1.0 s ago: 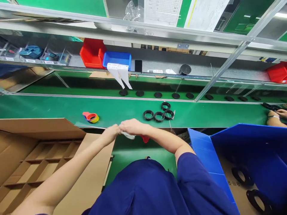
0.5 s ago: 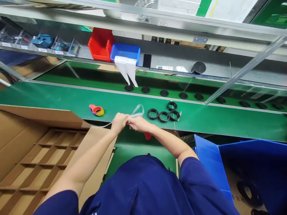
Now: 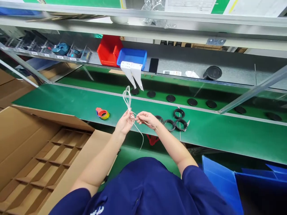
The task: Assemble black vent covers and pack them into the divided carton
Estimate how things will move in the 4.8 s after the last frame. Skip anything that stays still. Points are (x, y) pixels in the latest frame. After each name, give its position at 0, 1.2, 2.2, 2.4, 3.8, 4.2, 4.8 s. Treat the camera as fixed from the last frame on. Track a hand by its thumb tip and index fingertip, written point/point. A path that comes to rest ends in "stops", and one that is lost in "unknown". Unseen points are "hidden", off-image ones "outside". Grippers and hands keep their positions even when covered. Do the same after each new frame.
white plastic strap: (129, 105) (147, 88) (168, 102) (168, 99) (190, 152) hidden hidden
left hand: (131, 113)/(130, 109) (145, 95)/(146, 92) (163, 107)/(163, 105) (165, 106)/(164, 104) (157, 130)/(160, 129) (146, 138)/(147, 136) (191, 140)/(192, 138)
right hand: (140, 116)/(138, 116) (147, 89)/(146, 96) (162, 106)/(162, 112) (164, 110)/(164, 109) (184, 149)/(182, 150) (191, 135)/(191, 137) (196, 166)/(194, 157)

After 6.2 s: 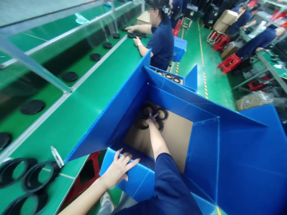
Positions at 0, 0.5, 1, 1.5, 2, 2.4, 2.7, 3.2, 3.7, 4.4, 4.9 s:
left hand: (126, 178)/(139, 159) outside/(102, 192) outside unknown

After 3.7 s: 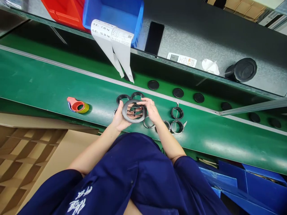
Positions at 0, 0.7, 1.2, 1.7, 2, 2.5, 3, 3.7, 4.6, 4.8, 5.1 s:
black round vent cover: (134, 111) (127, 106) (137, 95) (140, 96) stops
black round vent cover: (153, 85) (153, 85) (153, 85) (149, 83) (141, 84) (129, 102) (124, 107) (121, 100) (120, 97) stops
black round vent cover: (128, 76) (128, 76) (128, 76) (128, 76) (128, 76) (128, 76) (128, 76) (128, 76) (113, 77) (109, 77) (110, 95)
left hand: (122, 101)/(138, 103) (118, 99)/(127, 102) (134, 90)/(134, 89) (144, 90)/(144, 85) (129, 81)/(131, 83) (114, 88)/(130, 90) (103, 96)/(125, 96) (100, 103)/(104, 105) (117, 88)/(117, 85) (96, 80)/(100, 81) (93, 82)/(105, 80)
right hand: (149, 101)/(137, 104) (122, 111)/(126, 96) (138, 91)/(144, 86) (152, 81)/(152, 83) (143, 83)/(145, 88) (133, 97)/(130, 96) (134, 98)/(125, 96) (113, 106)/(117, 93) unknown

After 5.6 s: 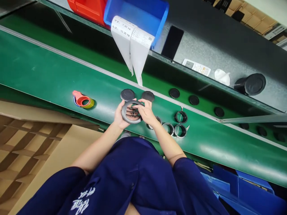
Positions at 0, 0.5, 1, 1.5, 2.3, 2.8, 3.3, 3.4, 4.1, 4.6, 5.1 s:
black round vent cover: (133, 112) (128, 123) (126, 114) (124, 110) (119, 112) stops
black round vent cover: (174, 93) (174, 93) (174, 93) (174, 93) (154, 90) (146, 110) (146, 118) (146, 119) (139, 113) (144, 112) (143, 111)
black round vent cover: (194, 100) (194, 100) (194, 100) (194, 100) (194, 100) (194, 100) (194, 100) (194, 100) (194, 100) (194, 100) (183, 102)
left hand: (125, 101)/(136, 100) (124, 117)/(131, 118) (110, 122)/(114, 122) (123, 106)/(118, 98) (139, 97)/(138, 93) (136, 99)/(150, 101) (135, 110)/(153, 112) (135, 110)/(153, 113) (129, 115)/(133, 118) (145, 109)/(142, 101) (150, 108)/(148, 101)
right hand: (138, 107)/(132, 108) (130, 137)/(128, 122) (121, 126)/(123, 108) (130, 104)/(133, 98) (157, 92)/(159, 95) (158, 108)/(153, 105) (159, 113)/(149, 116) (160, 114)/(150, 114) (134, 122)/(139, 107) (150, 105)/(154, 100) unknown

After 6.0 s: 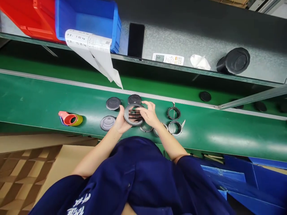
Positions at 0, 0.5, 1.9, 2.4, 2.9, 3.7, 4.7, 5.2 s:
black round vent cover: (135, 114) (137, 120) (147, 118) stops
black round vent cover: (205, 96) (205, 96) (205, 96) (202, 89) (152, 94) (143, 112) (169, 104) (169, 104)
left hand: (122, 105)/(136, 106) (126, 111)/(139, 114) (153, 115)/(151, 108) unknown
right hand: (140, 110)/(136, 110) (154, 115)/(143, 109) (191, 108)/(188, 107) (201, 89)/(200, 89) (158, 98)/(152, 105) (157, 110)/(148, 103) (164, 104)/(170, 99) (181, 102)/(179, 100)

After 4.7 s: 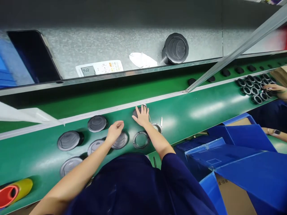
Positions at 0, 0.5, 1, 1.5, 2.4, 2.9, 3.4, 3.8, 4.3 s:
black round vent cover: (71, 167) (71, 167) (71, 167) (71, 167) (71, 167) (71, 167) (71, 167) (78, 169) outside
black round vent cover: (96, 148) (96, 148) (96, 148) (96, 148) (96, 148) (96, 148) (96, 148) (101, 152) outside
black round vent cover: (120, 140) (120, 140) (119, 147) outside outside outside outside outside outside
black round vent cover: (140, 112) (140, 111) (135, 118) (58, 196) outside outside stops
left hand: (124, 123)/(124, 121) (142, 117)/(141, 108) (130, 153)/(129, 137) outside outside unknown
right hand: (134, 116)/(138, 107) (149, 107)/(148, 104) (133, 125)/(134, 111) outside/(40, 196) outside outside (49, 199)/(50, 181) (98, 169)/(89, 153) outside

